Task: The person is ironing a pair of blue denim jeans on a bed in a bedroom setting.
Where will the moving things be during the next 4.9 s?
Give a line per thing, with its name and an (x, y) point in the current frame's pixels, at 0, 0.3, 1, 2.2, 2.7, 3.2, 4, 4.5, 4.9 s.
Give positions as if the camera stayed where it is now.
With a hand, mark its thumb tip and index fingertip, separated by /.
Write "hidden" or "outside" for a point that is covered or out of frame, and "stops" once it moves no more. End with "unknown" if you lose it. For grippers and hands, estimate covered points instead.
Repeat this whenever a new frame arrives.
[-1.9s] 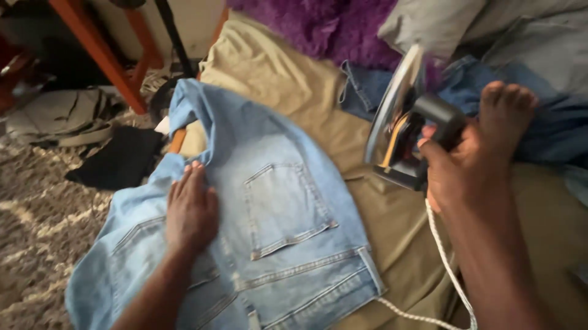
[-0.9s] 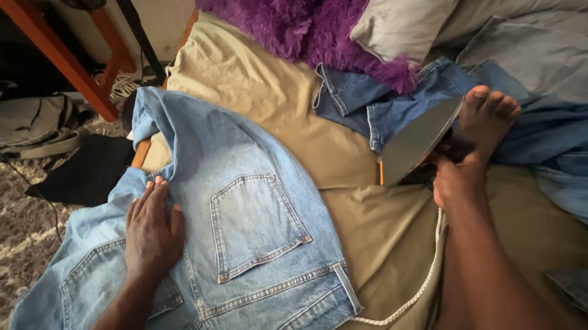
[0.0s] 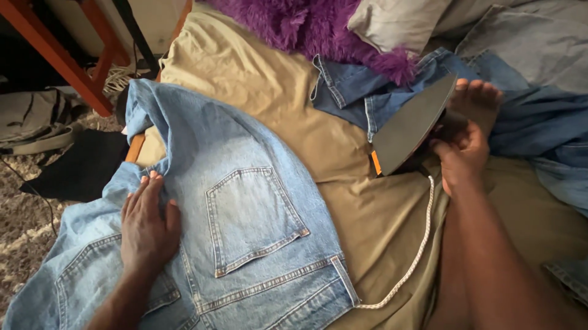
black clothes iron with white cord: (415, 128) (418, 128) (405, 120) stops
light blue denim jeans: (202, 220) (202, 220) (202, 220) (190, 272) (192, 298) (190, 273) (192, 256) (210, 243) (211, 233)
left hand: (172, 203)/(158, 178) (172, 202)/(159, 178) (178, 200)/(158, 171) outside outside (153, 152)/(132, 172) (150, 144)/(177, 140) (188, 137)/(207, 137) (205, 132)/(219, 142)
right hand: (433, 142)/(457, 116) (434, 142)/(452, 119) (470, 152)/(496, 144) (322, 270)/(317, 249) outside/(324, 299) (452, 89)/(453, 85) (218, 155)/(207, 176) (254, 140)/(237, 149) (382, 60)/(392, 80)

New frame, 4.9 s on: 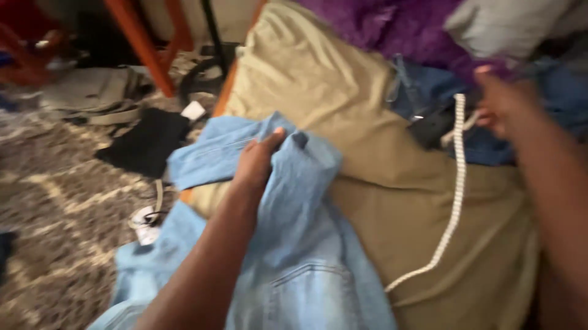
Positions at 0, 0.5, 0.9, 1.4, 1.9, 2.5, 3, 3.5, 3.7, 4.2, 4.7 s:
black clothes iron with white cord: (446, 119) (442, 112) (476, 113) (483, 149) (496, 148) (491, 146) (503, 142) (507, 145) stops
light blue denim jeans: (271, 234) (265, 221) (268, 218) (262, 221) (264, 222) (264, 220) (263, 220) (265, 220) (267, 225) (266, 212) (297, 201)
left hand: (280, 133)/(289, 144) (277, 143)/(280, 149) (275, 144)/(278, 151) (274, 147)/(276, 152) (275, 148)/(277, 152) (278, 148)/(279, 152) (277, 146)/(279, 152) (277, 146)/(279, 150) (276, 141)/(280, 139) (131, 84)/(225, 82) (244, 57)/(267, 57)
right hand: (478, 70)/(484, 92) (444, 91)/(445, 102) (474, 152)/(477, 130) (482, 170)/(480, 154) (527, 137)/(511, 129) (499, 165)/(502, 153) (521, 142)/(506, 132) (543, 172)/(551, 150) outside (334, 76)/(282, 98) (342, 158)/(336, 149)

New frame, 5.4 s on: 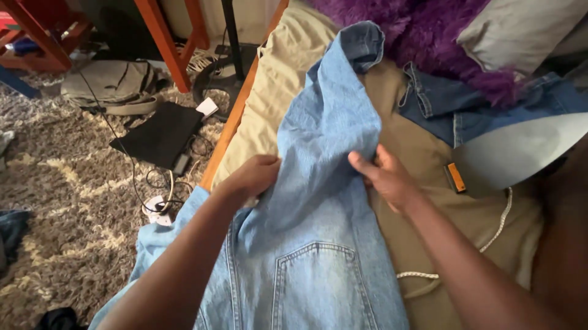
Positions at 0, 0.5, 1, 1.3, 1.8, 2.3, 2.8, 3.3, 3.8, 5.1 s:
light blue denim jeans: (299, 211) (296, 214) (293, 223) (291, 236) (259, 225) (291, 207) (292, 204) (270, 220) (267, 209) (336, 129)
left hand: (285, 160)/(287, 172) (251, 136)/(236, 147) (248, 159)/(233, 163) (244, 215)/(223, 216) (247, 80)/(232, 64) (286, 234)/(252, 185) (232, 213)/(224, 170) (209, 175)/(196, 160) (209, 175)/(198, 179) (340, 41)/outside
right hand: (357, 151)/(354, 152) (360, 162)/(376, 153) (364, 169)/(381, 172) (366, 211)/(359, 200) (342, 294)/(328, 250) (367, 267)/(364, 262) (387, 213)/(385, 199) (498, 208)/(504, 204) (300, 94)/(317, 96) (410, 99)/(439, 88)

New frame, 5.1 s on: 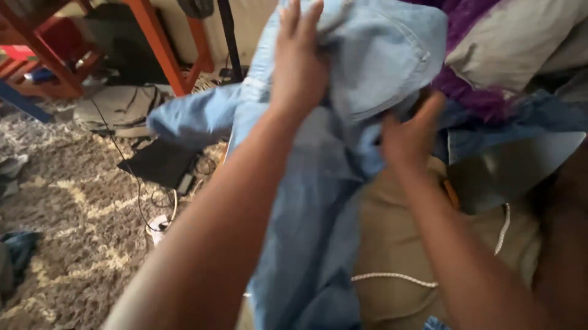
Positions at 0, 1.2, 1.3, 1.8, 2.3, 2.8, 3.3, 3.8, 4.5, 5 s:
light blue denim jeans: (322, 138) (329, 181) (328, 183) (315, 188) (315, 178) (317, 179) (311, 164) (321, 176) (326, 233) (312, 258)
left hand: (319, 59)/(312, 14) (296, 127)/(273, 133) (309, 181)/(278, 168) (268, 161)/(249, 161) (252, 152)/(251, 144) (291, 201)/(279, 194) (272, 193)/(264, 188) (291, 246)/(278, 243) (275, 302)/(267, 294) outside
right hand: (388, 108)/(414, 97) (373, 135)/(379, 151) (365, 184)/(365, 180) (357, 171)/(348, 170) (354, 150)/(373, 143) (360, 201)/(363, 209) (370, 190)/(358, 195) (378, 249)/(388, 234) (389, 309)/(386, 290) outside

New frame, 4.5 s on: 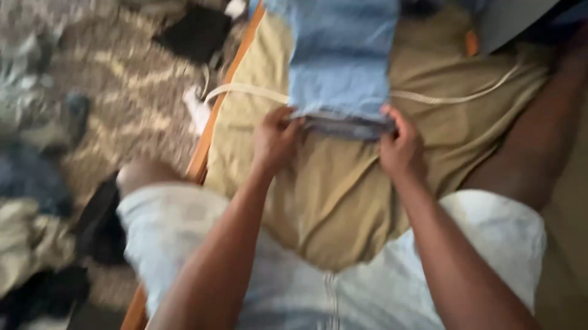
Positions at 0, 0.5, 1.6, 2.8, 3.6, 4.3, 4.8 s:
black clothes iron with white cord: (510, 23) (510, 23) (510, 23) (510, 23) (465, 49) (503, 58) (574, 74)
light blue denim jeans: (342, 50) (331, 58) (337, 64) (351, 40) (351, 40) (333, 38) (346, 45)
left hand: (298, 126)/(292, 124) (272, 164)/(276, 156) (308, 171)/(290, 176) (404, 92)/(398, 79) (378, 128)/(377, 115) (320, 128)/(318, 114) (422, 148)/(416, 137)
right hand: (381, 136)/(380, 120) (376, 166)/(371, 152) (374, 157)/(384, 172) (503, 52)/(528, 39) (479, 49)/(497, 38) unknown

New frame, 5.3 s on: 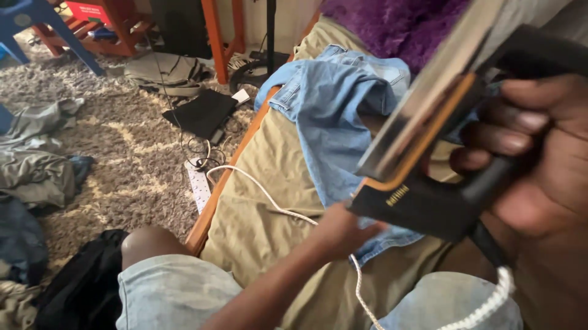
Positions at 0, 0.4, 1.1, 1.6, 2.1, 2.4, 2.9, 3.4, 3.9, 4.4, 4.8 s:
black clothes iron with white cord: (459, 138) (334, 100) (490, 101) (493, 176) (417, 216) (414, 235) (396, 219) (414, 185) (429, 181) (448, 192) (430, 197)
light blue denim jeans: (335, 128) (348, 142) (348, 142) (348, 142) (330, 122) (328, 120) (350, 114) stops
left hand: (383, 226)/(381, 206) (391, 261)/(391, 255) (245, 209)/(237, 227) (327, 139)/(325, 133) (360, 130)/(342, 116) (349, 126)/(337, 108) (320, 234)/(325, 208) (345, 231)/(347, 196) (372, 174)/(365, 148) (379, 175)/(374, 154) (308, 168)/(296, 149)
right hand: (517, 84)/(525, 102) (354, 78)/(364, 87) (547, 82)/(551, 106) (515, 178)/(521, 185) (441, 239)/(442, 234) (440, 255)/(442, 249) (416, 219)/(420, 217) (439, 192)/(442, 203) (456, 192)/(457, 204) (477, 200)/(474, 214) (459, 206)/(457, 213)

